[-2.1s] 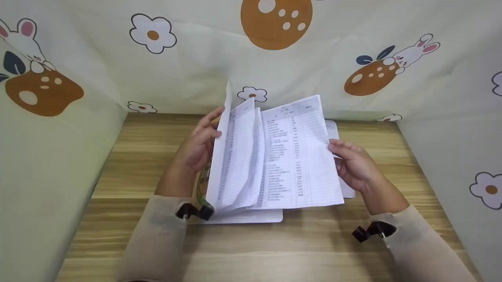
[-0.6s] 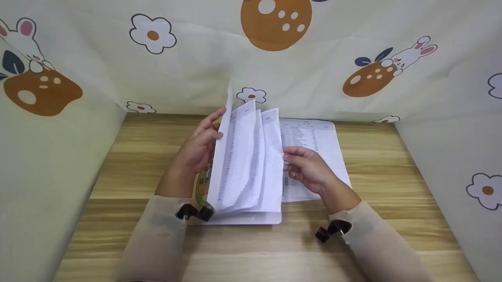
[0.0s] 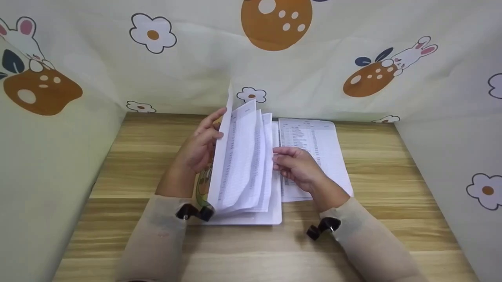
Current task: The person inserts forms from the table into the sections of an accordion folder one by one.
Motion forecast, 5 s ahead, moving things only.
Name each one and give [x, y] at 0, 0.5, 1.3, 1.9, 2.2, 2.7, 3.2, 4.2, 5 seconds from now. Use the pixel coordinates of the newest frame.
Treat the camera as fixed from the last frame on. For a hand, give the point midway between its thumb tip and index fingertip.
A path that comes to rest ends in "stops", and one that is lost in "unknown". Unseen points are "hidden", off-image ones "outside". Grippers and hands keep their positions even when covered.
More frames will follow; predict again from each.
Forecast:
right hand: [269, 158] [266, 156] [296, 149] [325, 146] [331, 146] [329, 154] [335, 152] [346, 155] [347, 156]

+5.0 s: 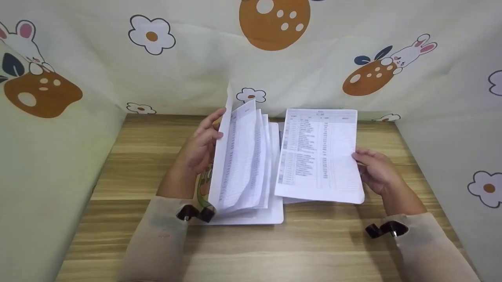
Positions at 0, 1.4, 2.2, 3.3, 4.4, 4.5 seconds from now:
white printed form: [320, 154] [293, 165] [280, 165] [275, 165] hidden hidden
right hand: [348, 156] [322, 163] [301, 160] [276, 156] [296, 149] [301, 149]

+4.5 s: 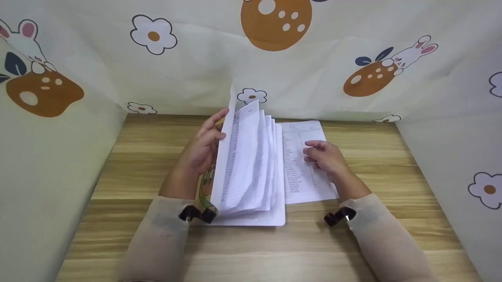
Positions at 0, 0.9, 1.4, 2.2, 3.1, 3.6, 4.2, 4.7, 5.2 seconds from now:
white printed form: [302, 161] [302, 161] [303, 161] [312, 160] [334, 153] [336, 154] [325, 163] [327, 165] [332, 165]
right hand: [302, 150] [319, 150] [322, 151] [336, 154] [359, 151] [364, 152] [352, 159] [358, 157] [363, 157]

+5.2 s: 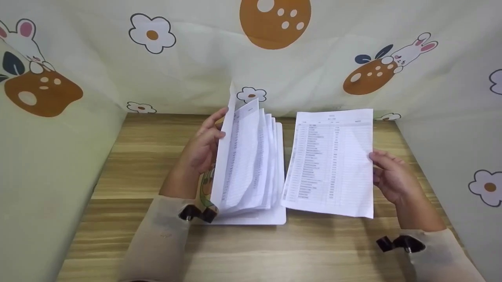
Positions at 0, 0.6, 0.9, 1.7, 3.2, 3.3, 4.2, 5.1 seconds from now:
white printed form: [331, 161] [317, 164] [308, 166] [290, 166] [278, 168] [278, 168] hidden hidden
right hand: [363, 156] [348, 161] [340, 164] [314, 158] [278, 155] [277, 155] [297, 151] [309, 146]

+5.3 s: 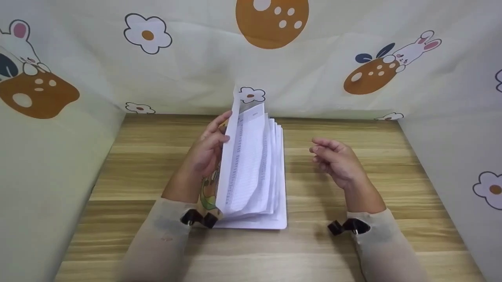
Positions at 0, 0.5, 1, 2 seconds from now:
yellow cartoon accordion folder: [242, 174] [249, 174] [257, 174] [256, 177]
left hand: [227, 128] [241, 130] [261, 137] [282, 159]

